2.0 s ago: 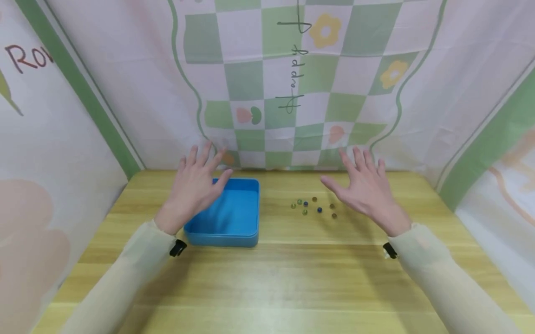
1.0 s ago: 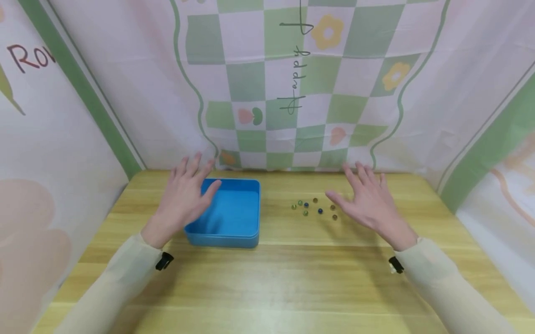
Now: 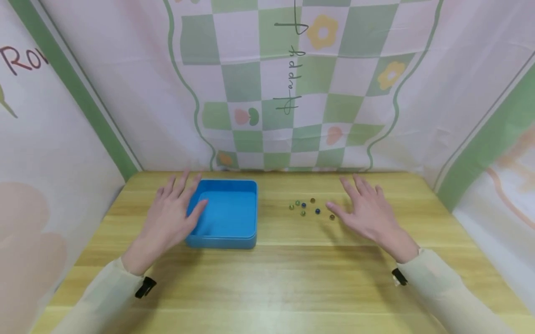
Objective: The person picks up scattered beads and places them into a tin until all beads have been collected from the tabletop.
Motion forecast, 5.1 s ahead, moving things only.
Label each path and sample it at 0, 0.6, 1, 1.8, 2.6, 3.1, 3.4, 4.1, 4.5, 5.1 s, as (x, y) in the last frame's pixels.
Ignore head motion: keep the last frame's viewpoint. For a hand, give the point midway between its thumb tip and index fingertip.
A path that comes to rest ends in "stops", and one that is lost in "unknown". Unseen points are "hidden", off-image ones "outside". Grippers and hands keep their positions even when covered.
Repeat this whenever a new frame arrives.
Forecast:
left hand: (215, 188) (208, 201) (204, 213) (204, 223) stops
right hand: (346, 190) (346, 196) (346, 197) (344, 208) (349, 209) stops

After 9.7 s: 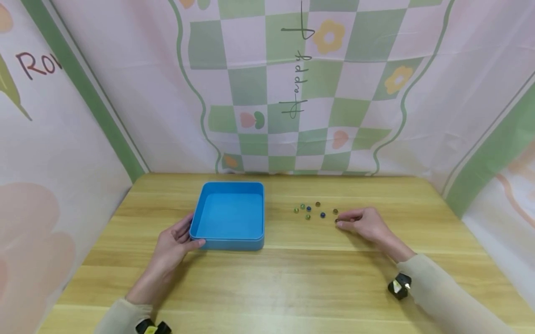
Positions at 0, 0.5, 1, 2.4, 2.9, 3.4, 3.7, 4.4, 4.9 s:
brown glass bead: (337, 221) (336, 220) (337, 220) (308, 206) (290, 201) (273, 199) (266, 197) (246, 194) (236, 196)
right hand: (348, 220) (348, 219) (347, 222) (318, 207) (302, 203) (285, 199) (276, 197) (257, 196) (247, 197)

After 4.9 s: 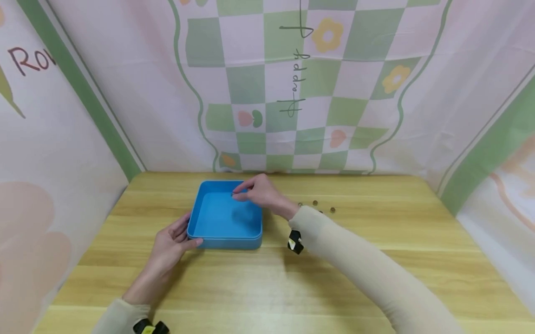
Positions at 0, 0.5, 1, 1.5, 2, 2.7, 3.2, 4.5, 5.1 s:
brown glass bead: (234, 194) (225, 198) (220, 202) (218, 203) (219, 204) (220, 209) (212, 213) stops
right hand: (244, 196) (236, 199) (232, 202) (230, 204) (231, 205) (231, 204) (242, 192) (318, 202) (336, 205)

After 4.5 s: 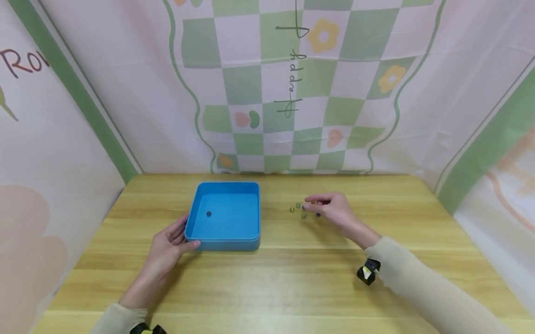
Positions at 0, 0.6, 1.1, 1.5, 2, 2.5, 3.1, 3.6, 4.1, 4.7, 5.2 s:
brown glass bead: (330, 210) (330, 210) (330, 210) (330, 210) (330, 210) (330, 209) (330, 208) (326, 207) (321, 205) (314, 204) (300, 202)
right hand: (316, 202) (334, 205) (342, 205) (340, 207) (340, 208) (341, 209) (341, 207) (336, 207) (332, 206) (324, 205) (312, 203)

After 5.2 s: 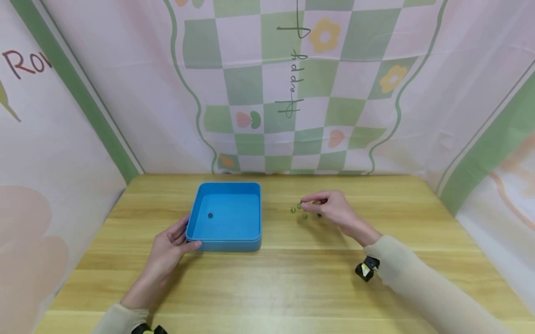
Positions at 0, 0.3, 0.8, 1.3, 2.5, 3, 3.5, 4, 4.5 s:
brown glass bead: (302, 202) (292, 200) (277, 197) (263, 195) (235, 196) (223, 198) (218, 200) (218, 203) (218, 204)
right hand: (313, 204) (304, 202) (289, 198) (274, 195) (246, 197) (234, 198) (230, 200) stops

